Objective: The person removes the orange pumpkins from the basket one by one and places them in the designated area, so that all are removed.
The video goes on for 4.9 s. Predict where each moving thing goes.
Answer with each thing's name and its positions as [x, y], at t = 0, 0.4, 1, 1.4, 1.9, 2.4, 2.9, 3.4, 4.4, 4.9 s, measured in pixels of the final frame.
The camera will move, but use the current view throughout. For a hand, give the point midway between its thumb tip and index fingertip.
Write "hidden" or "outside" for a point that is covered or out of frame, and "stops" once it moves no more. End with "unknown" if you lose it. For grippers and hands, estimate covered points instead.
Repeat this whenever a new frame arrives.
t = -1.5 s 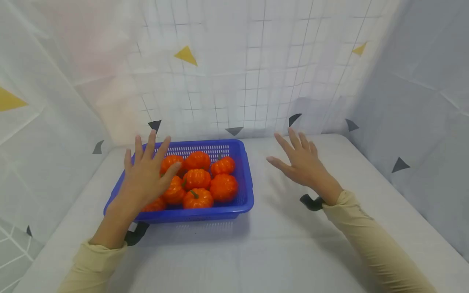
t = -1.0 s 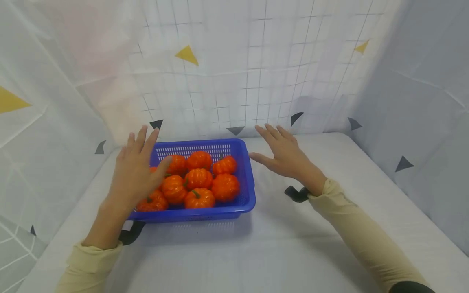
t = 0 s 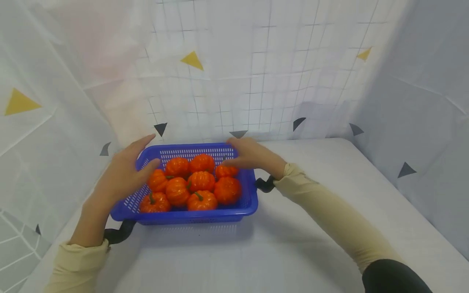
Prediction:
small orange pumpkin: [227, 171] [227, 171] [227, 171] [222, 171] [221, 169] [222, 163] [227, 159] [236, 159] [254, 148] [259, 145]
left hand: [162, 149] [152, 158] [148, 169] stops
right hand: [227, 155] [225, 156] [226, 166] [226, 169] [227, 167] [227, 163] [229, 162] [238, 161] [255, 147] [262, 145]

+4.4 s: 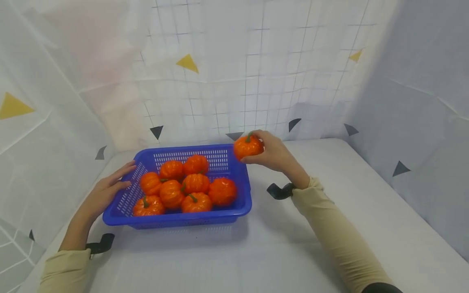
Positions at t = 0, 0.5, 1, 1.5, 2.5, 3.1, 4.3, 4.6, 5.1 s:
small orange pumpkin: [248, 148] [254, 146] [259, 148] [260, 153] [260, 160] stops
right hand: [251, 148] [257, 146] [262, 149] [264, 153] [266, 160] [266, 161] [262, 146] [240, 149] [221, 150]

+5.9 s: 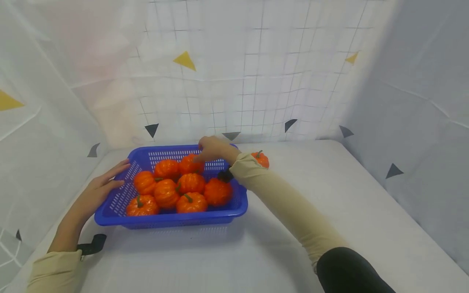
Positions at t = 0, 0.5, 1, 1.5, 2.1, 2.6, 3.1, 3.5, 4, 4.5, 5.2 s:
small orange pumpkin: [192, 164] [191, 165] [191, 165] [191, 163] [193, 161] [195, 160] [202, 156] [209, 155] [223, 152] [237, 149] [254, 146]
right hand: [201, 158] [195, 161] [195, 164] [197, 159] [198, 161] [200, 160] [206, 156] [214, 155] [227, 152] [242, 149] [259, 147]

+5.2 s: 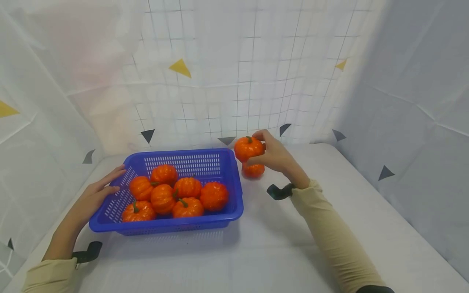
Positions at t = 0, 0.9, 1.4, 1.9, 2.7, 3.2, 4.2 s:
small orange pumpkin: [248, 150] [269, 150] [273, 155] [275, 162] [271, 166] stops
right hand: [254, 150] [275, 149] [279, 154] [282, 161] [276, 166] [275, 157] [220, 145]

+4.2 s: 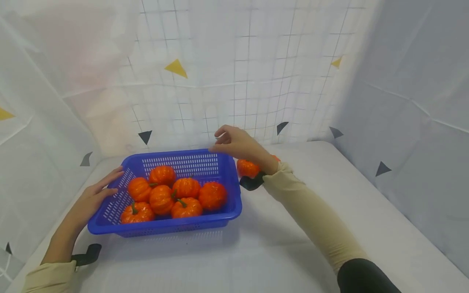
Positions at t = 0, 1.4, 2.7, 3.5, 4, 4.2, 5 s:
small orange pumpkin: [186, 189] [186, 189] [185, 186] [185, 180] [188, 172] [189, 169] [196, 161]
right hand: [218, 144] [188, 171] [190, 183] [190, 179] [191, 172] [192, 170] [199, 162]

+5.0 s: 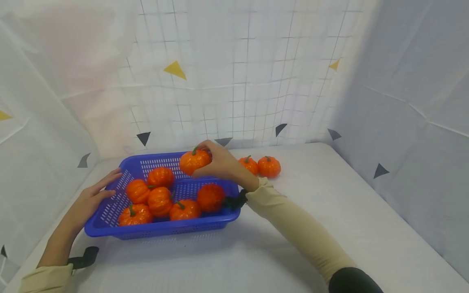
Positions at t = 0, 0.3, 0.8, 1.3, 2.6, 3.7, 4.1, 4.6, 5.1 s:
small orange pumpkin: [195, 163] [204, 161] [221, 155] [241, 148] [277, 144] [290, 158] [289, 163] [288, 164] [287, 168]
right hand: [198, 164] [207, 161] [225, 155] [246, 148] [283, 144] [297, 159] [295, 165] [293, 167] [293, 163]

